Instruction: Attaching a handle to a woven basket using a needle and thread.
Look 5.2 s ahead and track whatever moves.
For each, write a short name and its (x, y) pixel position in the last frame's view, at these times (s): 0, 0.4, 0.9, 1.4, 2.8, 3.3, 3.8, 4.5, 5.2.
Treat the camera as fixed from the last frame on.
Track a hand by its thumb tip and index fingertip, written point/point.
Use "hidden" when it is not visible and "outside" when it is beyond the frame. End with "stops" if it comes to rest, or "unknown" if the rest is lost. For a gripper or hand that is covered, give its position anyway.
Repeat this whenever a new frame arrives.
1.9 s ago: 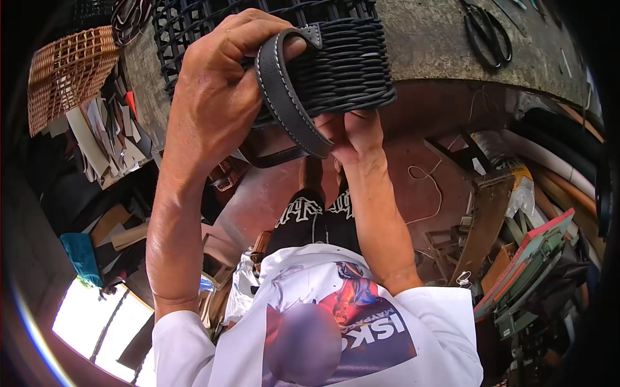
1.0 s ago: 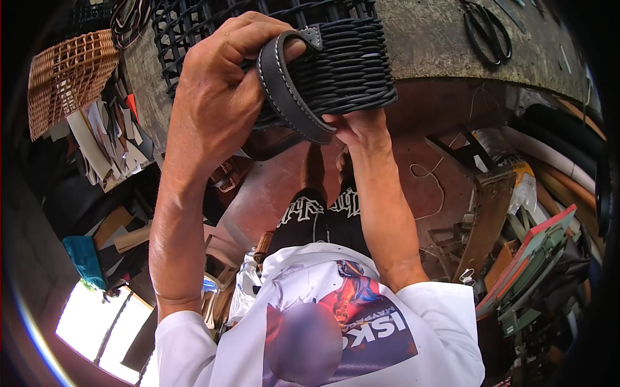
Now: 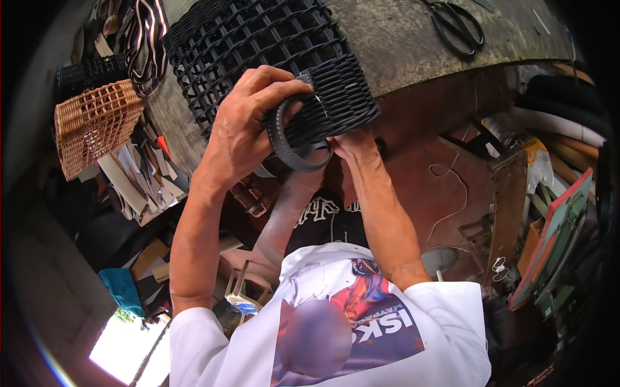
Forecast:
black woven basket: (269, 68) (269, 63) (258, 51) (257, 54) (259, 52) (265, 54) (259, 54) (269, 42) (264, 41)
black stitched leather handle: (281, 143) (301, 141) (309, 131) (325, 120) (331, 131) (331, 124) (331, 121) (291, 113) (290, 119)
needle with white thread: (321, 104) (324, 109) (326, 103) (334, 116) (471, 233) (482, 247) (499, 272) (318, 94) (308, 79)
left hand: (298, 106)/(308, 87) (292, 119)/(315, 90) (297, 120)/(318, 90) (307, 107)/(323, 87) (308, 103)/(322, 83) (306, 92)/(319, 75) (305, 92)/(315, 71) (287, 81)/(291, 72) (291, 93)/(296, 78)
right hand: (328, 105)/(321, 83) (318, 119)/(318, 100) (329, 114)/(336, 104) (357, 134)/(353, 130) (517, 351)/(526, 342) unknown

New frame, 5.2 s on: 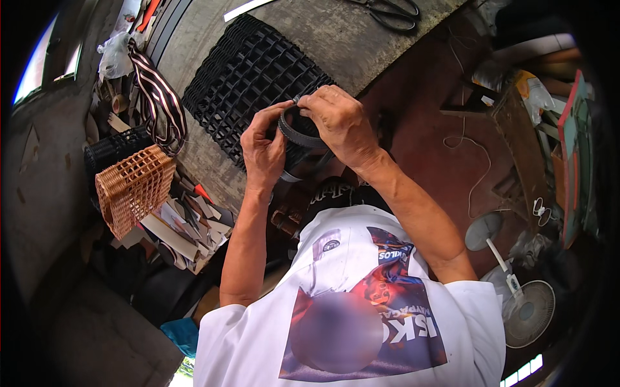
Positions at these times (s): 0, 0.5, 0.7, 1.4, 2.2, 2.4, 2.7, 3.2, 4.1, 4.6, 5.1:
black woven basket: (257, 87) (246, 94) (247, 97) (247, 99) (244, 100) (244, 100) (255, 97) stops
black stitched leather handle: (295, 135) (316, 132) (320, 128) (326, 129) (323, 130) (321, 128) (322, 128) (322, 129) stops
needle with white thread: (296, 103) (306, 102) (307, 101) (303, 98) (302, 99) (297, 99) (293, 76) (366, 105) (347, 101) (371, 105) (384, 204)
left hand: (289, 117)/(289, 105) (304, 130)/(303, 109) (306, 126)/(305, 105) (309, 122)/(308, 103) (305, 121)/(305, 101) (302, 119)/(303, 99) (321, 132)/(300, 100) (295, 114)/(298, 95) (294, 115)/(300, 94) (300, 119)/(303, 105) (299, 114)/(302, 99)
right hand: (310, 111)/(302, 101) (324, 104)/(305, 83) (325, 102)/(303, 81) (305, 95)/(307, 91) (302, 94)/(302, 91) (299, 90)/(294, 88) (278, 37)/(284, 38) (408, 85)/(403, 88) (375, 86)/(376, 83) (412, 71)/(407, 70) (482, 237)/(470, 214)

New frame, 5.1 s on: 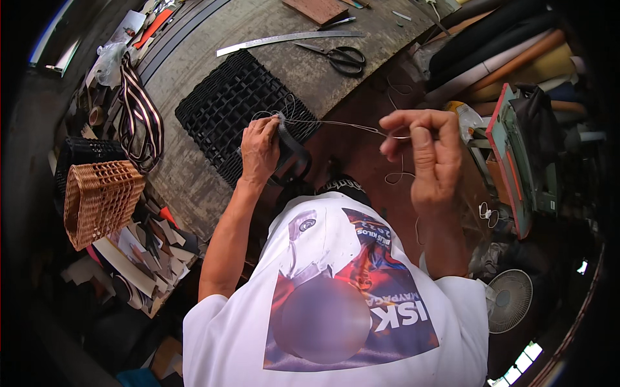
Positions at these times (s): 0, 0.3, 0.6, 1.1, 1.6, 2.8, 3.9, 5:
black woven basket: (242, 114) (242, 113) (245, 112) (257, 115) (263, 112) (255, 116) (259, 117) (260, 115)
black stitched leather handle: (294, 147) (296, 146) (297, 146) (284, 152) (279, 154) (289, 155) (285, 154) (275, 162)
needle with white thread: (363, 128) (443, 178) (412, 206) (311, 188) (284, 154) (324, 163) (299, 152) (280, 168)
left hand: (274, 132)/(280, 118) (278, 131)/(282, 118) (275, 132)/(280, 118) (263, 142)/(271, 124) (264, 139)/(269, 123) (262, 140)/(271, 121) (263, 134)/(270, 122) (255, 142)/(261, 127)
right hand: (422, 127)/(411, 121) (545, 235)/(542, 219) (527, 301)/(525, 295) (357, 190)/(354, 185) (296, 154)/(299, 145) (350, 180)/(345, 178) (324, 160)/(322, 154) (311, 180)/(307, 171)

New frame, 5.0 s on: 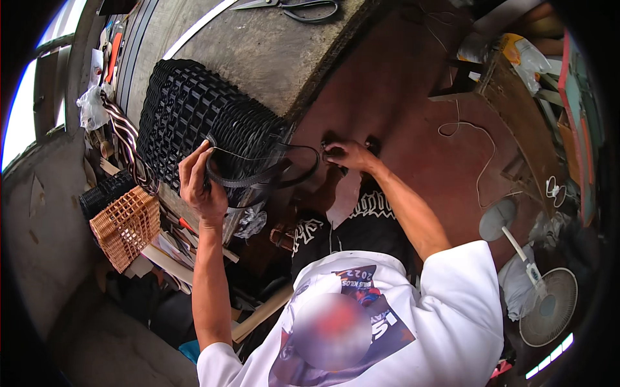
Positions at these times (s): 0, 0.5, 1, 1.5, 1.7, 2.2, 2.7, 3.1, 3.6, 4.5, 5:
black woven basket: (208, 128) (215, 123) (212, 116) (211, 117) (214, 115) (214, 123) (207, 129) (202, 128) (208, 130) (216, 127) (217, 124)
black stitched leather handle: (242, 181) (254, 167) (260, 157) (260, 158) (273, 162) (254, 155) (243, 155) (238, 158) (245, 159) (250, 159) (244, 154)
needle with white thread: (291, 150) (344, 167) (358, 205) (362, 273) (364, 287) (285, 160) (272, 131) (302, 163) (244, 176) (305, 258) (382, 278)
left hand: (212, 163)/(211, 145) (218, 153)/(218, 133) (226, 148)/(224, 134) (234, 137)/(222, 127) (241, 132)/(232, 120) (210, 138)/(213, 131) (189, 146)/(204, 135) (184, 156)/(194, 156) (192, 185)/(193, 184) (229, 145)/(230, 123) (236, 144)/(220, 108)
right hand: (331, 160)/(326, 148) (425, 209)/(426, 189) (448, 294)/(444, 295) outside outside (389, 215)/(390, 207) (289, 138)/(294, 127) (327, 178)/(323, 173) (293, 168)/(293, 158) (342, 358)/(337, 354) (404, 335)/(403, 335)

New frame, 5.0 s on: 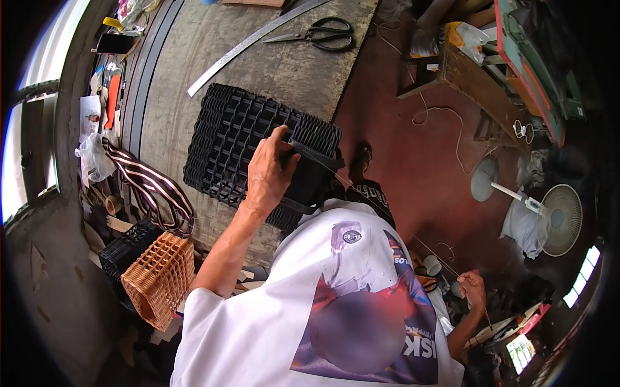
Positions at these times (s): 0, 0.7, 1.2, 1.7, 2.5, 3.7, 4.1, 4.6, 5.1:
black woven basket: (260, 150) (266, 148) (266, 148) (266, 148) (258, 143) (213, 123) (234, 143) (240, 147) (244, 146)
black stitched leather handle: (318, 157) (320, 155) (265, 174) stops
needle with white thread: (421, 244) (440, 254) (441, 267) (349, 177) (233, 121) (162, 77) (289, 143) (311, 156) (318, 152)
left hand: (296, 156)/(286, 125) (306, 159)/(311, 140) (342, 195)/(354, 180) (385, 219)/(391, 203) (229, 154)/(225, 127) (159, 114)/(160, 104) (285, 164)/(265, 147) (296, 162)/(274, 153) (290, 161)/(274, 138)
right hand: (461, 278)/(460, 280) (481, 291)/(480, 292) (465, 292)/(466, 292) (340, 154)/(333, 159) (229, 106)/(234, 112) (149, 65)/(158, 75) (298, 138)/(302, 146) (326, 156)/(325, 159) (333, 156)/(330, 148)

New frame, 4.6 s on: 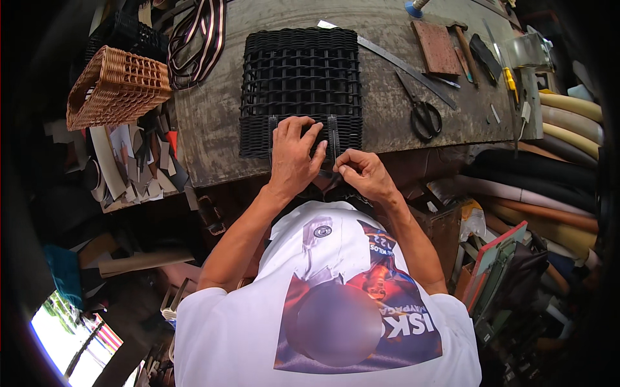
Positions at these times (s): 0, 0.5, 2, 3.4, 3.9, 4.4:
black stitched leather handle: (333, 140) (333, 140) (337, 157) (340, 130) (336, 125) (342, 139)
needle with white thread: (335, 158) (342, 161) (327, 160) (338, 157) (332, 166) (333, 172)
left hand: (324, 148)/(322, 126) (321, 143)/(336, 119) (323, 138)/(340, 136) (340, 148)/(342, 153) (339, 151)/(340, 130) (342, 130)/(342, 126)
right hand: (343, 170)/(339, 171) (348, 176)/(350, 169) (324, 185)/(315, 183) (341, 177)/(339, 171) (335, 190)/(333, 181) (339, 196)/(334, 190)

